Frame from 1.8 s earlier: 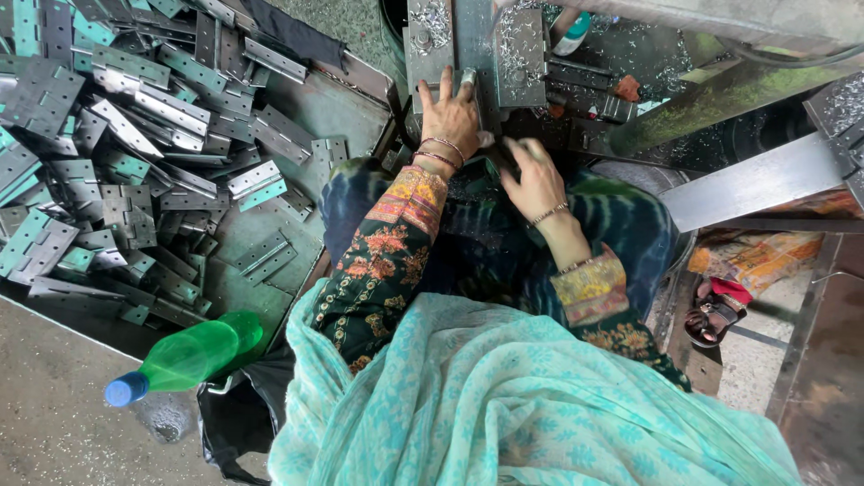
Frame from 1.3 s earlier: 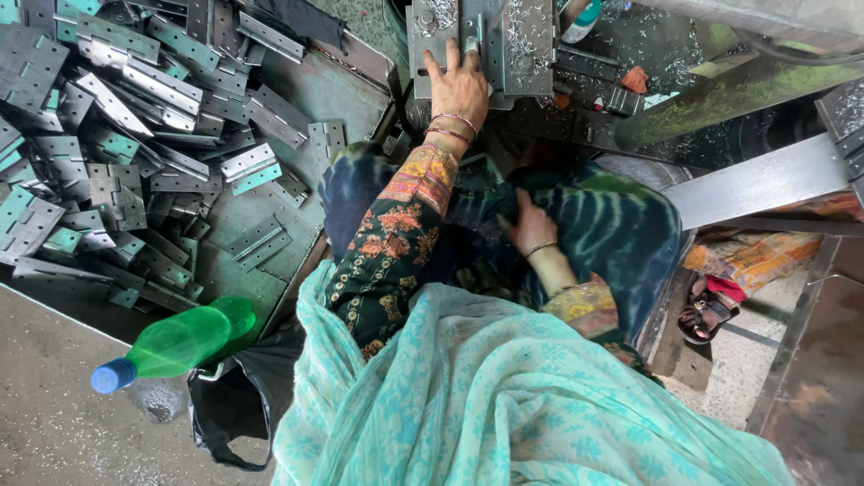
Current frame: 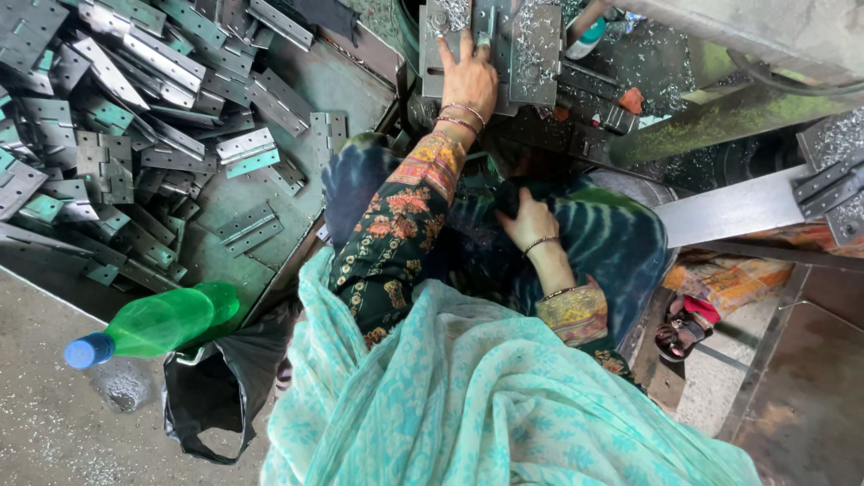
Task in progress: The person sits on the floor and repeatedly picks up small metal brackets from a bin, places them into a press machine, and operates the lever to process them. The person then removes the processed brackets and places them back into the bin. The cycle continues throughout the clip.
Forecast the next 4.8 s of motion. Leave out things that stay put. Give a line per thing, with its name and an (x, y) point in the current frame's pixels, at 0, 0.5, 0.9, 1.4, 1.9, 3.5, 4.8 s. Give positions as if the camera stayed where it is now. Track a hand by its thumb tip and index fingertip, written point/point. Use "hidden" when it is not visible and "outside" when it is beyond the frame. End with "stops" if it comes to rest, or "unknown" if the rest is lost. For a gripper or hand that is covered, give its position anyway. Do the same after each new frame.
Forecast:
steel hinge bracket: (491, 40) (493, 30) (495, 17) (492, 14) (494, 6) hidden hidden
steel hinge bracket: (328, 135) (328, 135) (328, 135) (328, 135) (328, 135) hidden (496, 67)
left hand: (491, 73)/(483, 71) (485, 76)/(481, 69) (495, 62)/(486, 56) (490, 64)/(485, 56) (490, 46)/(481, 38) (348, 63)/(339, 59) (483, 110)/(495, 81)

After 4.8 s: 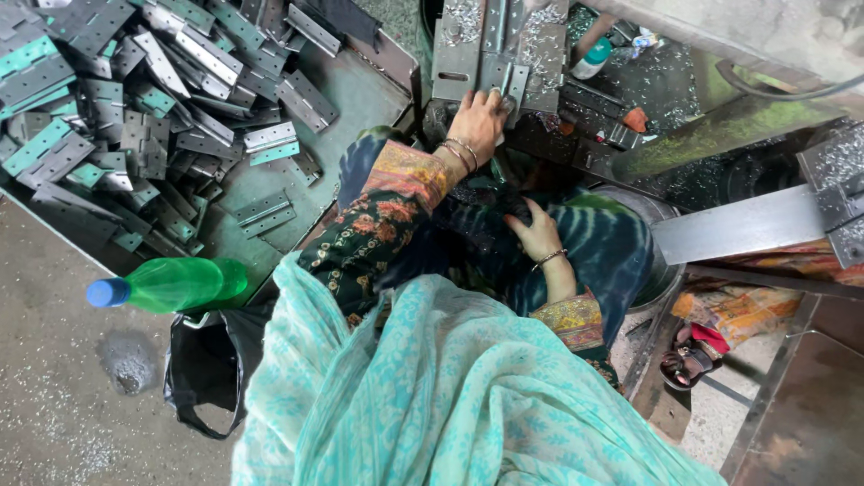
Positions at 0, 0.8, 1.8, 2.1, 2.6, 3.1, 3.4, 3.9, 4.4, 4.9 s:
press lever with black grip: (514, 205) (506, 206) (502, 218) (510, 207) (503, 215) (510, 208) (505, 211) (505, 194) (505, 194) (504, 186)
steel hinge bracket: (505, 89) (497, 69) (500, 55) (501, 53) (497, 55) (502, 52) (504, 43) (490, 68) (488, 84) (536, 96)
left hand: (494, 130)/(506, 105) (489, 112)/(491, 93) (503, 92)/(496, 86) (501, 80)/(495, 64) (496, 82)/(492, 71) (499, 82)/(494, 76) (503, 76)/(498, 66) (480, 116)/(477, 111) (483, 114)/(482, 100) (503, 97)/(504, 94)
right hand: (508, 217)/(518, 199) (499, 226)/(524, 198) (493, 227)/(515, 206) (504, 223)/(525, 207) (492, 228)/(513, 210) (504, 225)/(525, 204) (497, 223)/(520, 203) (496, 213)/(518, 193) (498, 212)/(520, 189) (545, 137)/(554, 124)

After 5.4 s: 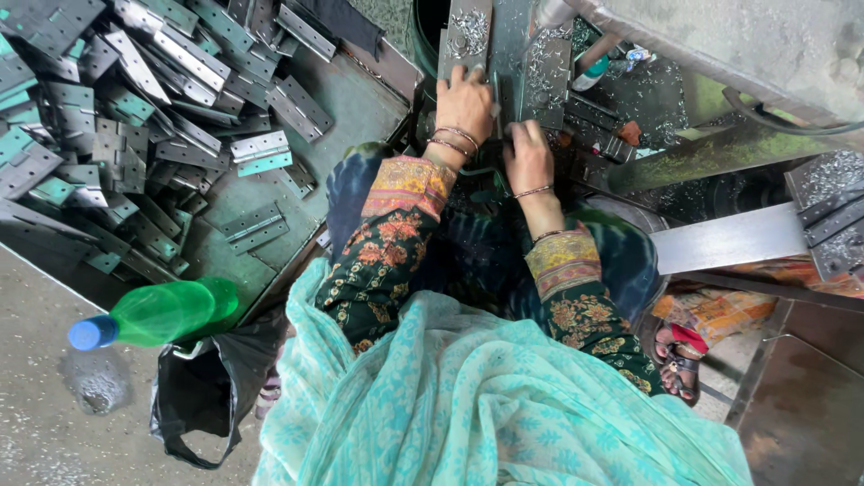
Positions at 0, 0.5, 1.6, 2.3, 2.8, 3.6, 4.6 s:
press lever with black grip: (502, 189) (507, 205) (495, 221) (496, 219) (495, 225) (519, 215) (511, 208)
steel hinge bracket: (494, 101) (500, 82) (501, 55) (500, 58) (506, 47) hidden hidden
steel hinge bracket: (255, 228) (255, 228) (255, 228) (255, 228) (255, 228) (236, 176) (288, 176)
left hand: (493, 110)/(483, 96) (495, 115)/(490, 106) (493, 95)/(491, 84) (495, 96)/(486, 92) (499, 86)/(493, 74) (278, 168)/(274, 157) (278, 154)/(267, 116)
right hand: (509, 148)/(510, 130) (502, 220)/(519, 188) (487, 232)/(510, 206) (487, 231)/(509, 207) (487, 233)/(509, 211) (513, 234)/(518, 210) (505, 226)/(516, 202)

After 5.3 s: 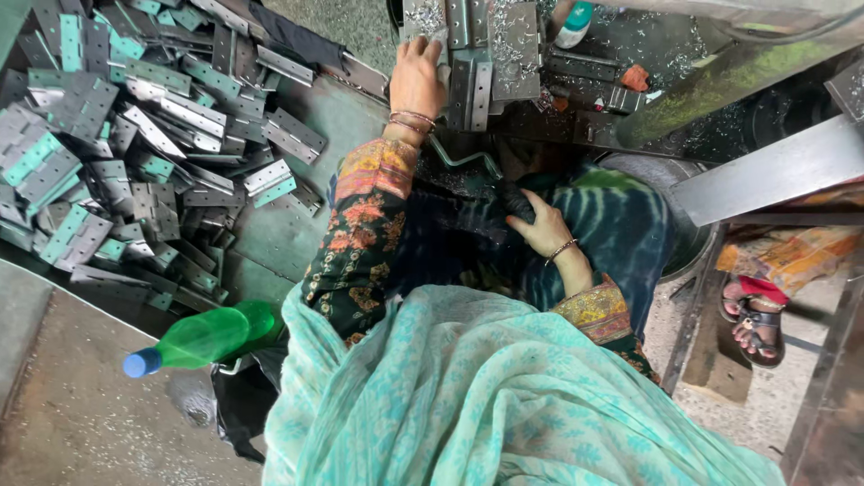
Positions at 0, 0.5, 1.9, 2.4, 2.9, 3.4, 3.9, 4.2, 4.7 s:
press lever with black grip: (516, 203) (507, 203) (507, 206) (507, 198) (502, 208) (505, 208) (496, 186) (499, 179) (507, 175)
steel hinge bracket: (468, 94) (468, 86) (469, 48) (465, 48) (464, 44) (472, 38) (458, 57) (460, 70) (465, 99)
left hand: (443, 75)/(441, 40) (466, 115)/(463, 102) (466, 80)/(466, 67) (467, 81)/(463, 68) (474, 85)/(464, 68) (471, 73)/(466, 57) (457, 110)/(452, 99) (463, 110)/(456, 90) (452, 108)/(456, 84)
right hand: (510, 221)/(522, 192) (506, 223)/(521, 187) (501, 218)/(520, 190) (505, 219)/(523, 197) (495, 219)/(516, 193) (495, 218)/(516, 197) (489, 205)/(512, 184) (495, 202)/(515, 183) (499, 179)/(514, 157)

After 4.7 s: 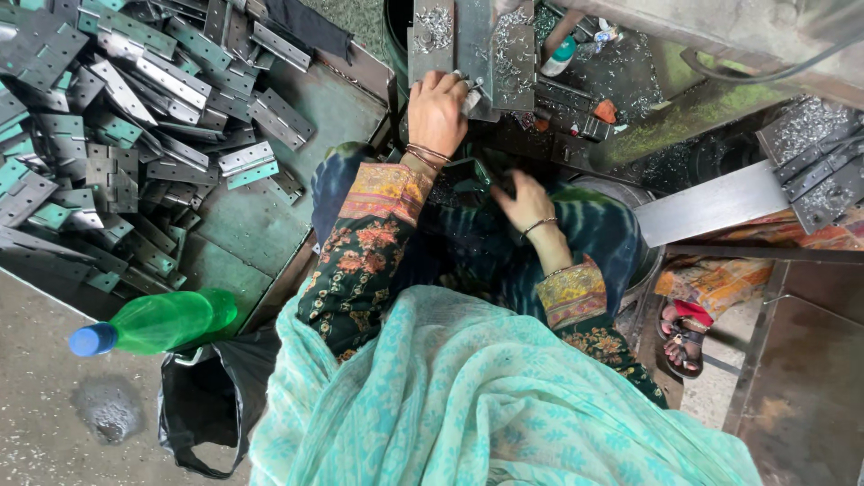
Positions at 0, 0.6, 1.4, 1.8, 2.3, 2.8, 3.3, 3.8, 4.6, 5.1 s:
press lever with black grip: (501, 184) (491, 189) (487, 213) (490, 218) (495, 210) (490, 214) (493, 216) (507, 205) (502, 205) (501, 212)
steel hinge bracket: (478, 103) (470, 106) (476, 75) (476, 64) (476, 58) (475, 59) (482, 51) hidden hidden hidden
steel hinge bracket: (248, 165) (248, 165) (248, 165) (248, 165) (248, 165) (248, 165) (248, 165) (248, 165) (247, 138) (479, 90)
left hand: (459, 111)/(466, 89) (454, 93)/(458, 65) (470, 111)/(468, 100) (472, 99)/(469, 91) (471, 95)/(468, 86) (474, 93)/(467, 85) (475, 87)/(471, 77) unknown
right hand: (492, 187)/(508, 168) (501, 134)/(501, 113) (479, 225)/(498, 198) (485, 230)/(503, 200) (490, 231)/(505, 200) (483, 224)/(501, 195) (482, 229)/(501, 202) (508, 226)/(513, 197) (499, 226)/(506, 194) (495, 227)/(507, 195)

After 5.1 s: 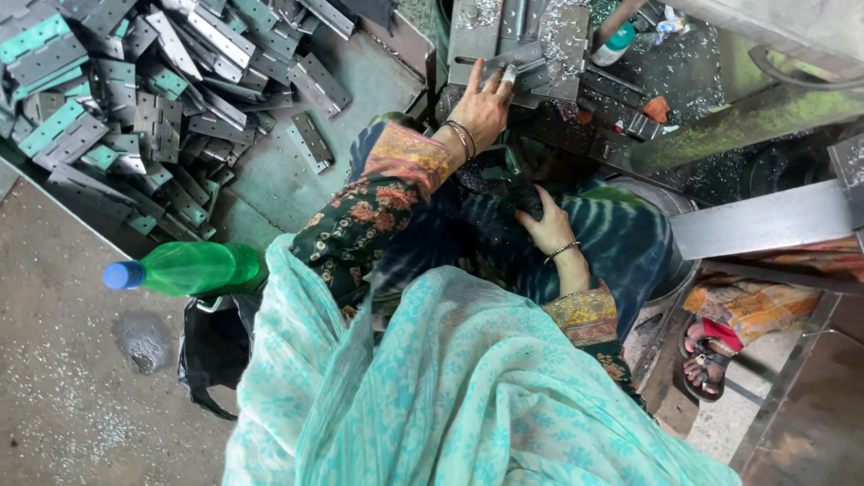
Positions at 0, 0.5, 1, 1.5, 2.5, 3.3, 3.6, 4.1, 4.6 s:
steel hinge bracket: (520, 68) (526, 67) (518, 60) (518, 54) (520, 37) (525, 40) (520, 40) (522, 31) (509, 58)
left hand: (489, 114)/(506, 87) (518, 103)/(512, 90) (509, 110)/(509, 86) (514, 101)/(506, 93) (516, 68)/(511, 58) (515, 61)/(515, 53) (518, 72)/(511, 58) (515, 59)/(512, 52) (495, 102)/(491, 95)
right hand: (518, 213)/(535, 183) (517, 212)/(536, 182) (517, 211)/(537, 179) (519, 209)/(543, 186) (509, 213)/(533, 193) (505, 216)/(528, 198) (511, 215)/(533, 196) (504, 215)/(526, 199) (506, 205)/(530, 182)

